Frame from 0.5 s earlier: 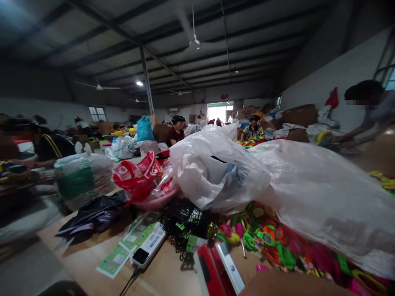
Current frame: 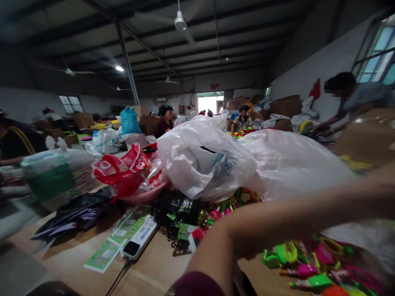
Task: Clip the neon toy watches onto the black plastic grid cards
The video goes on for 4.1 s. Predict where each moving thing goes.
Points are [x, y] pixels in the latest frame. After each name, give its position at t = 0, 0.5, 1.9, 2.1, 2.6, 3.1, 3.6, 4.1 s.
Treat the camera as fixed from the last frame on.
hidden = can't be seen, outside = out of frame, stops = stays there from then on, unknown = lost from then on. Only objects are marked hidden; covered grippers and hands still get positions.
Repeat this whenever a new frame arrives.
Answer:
red and white heat sealer: [207, 255] outside outside outside outside outside outside outside

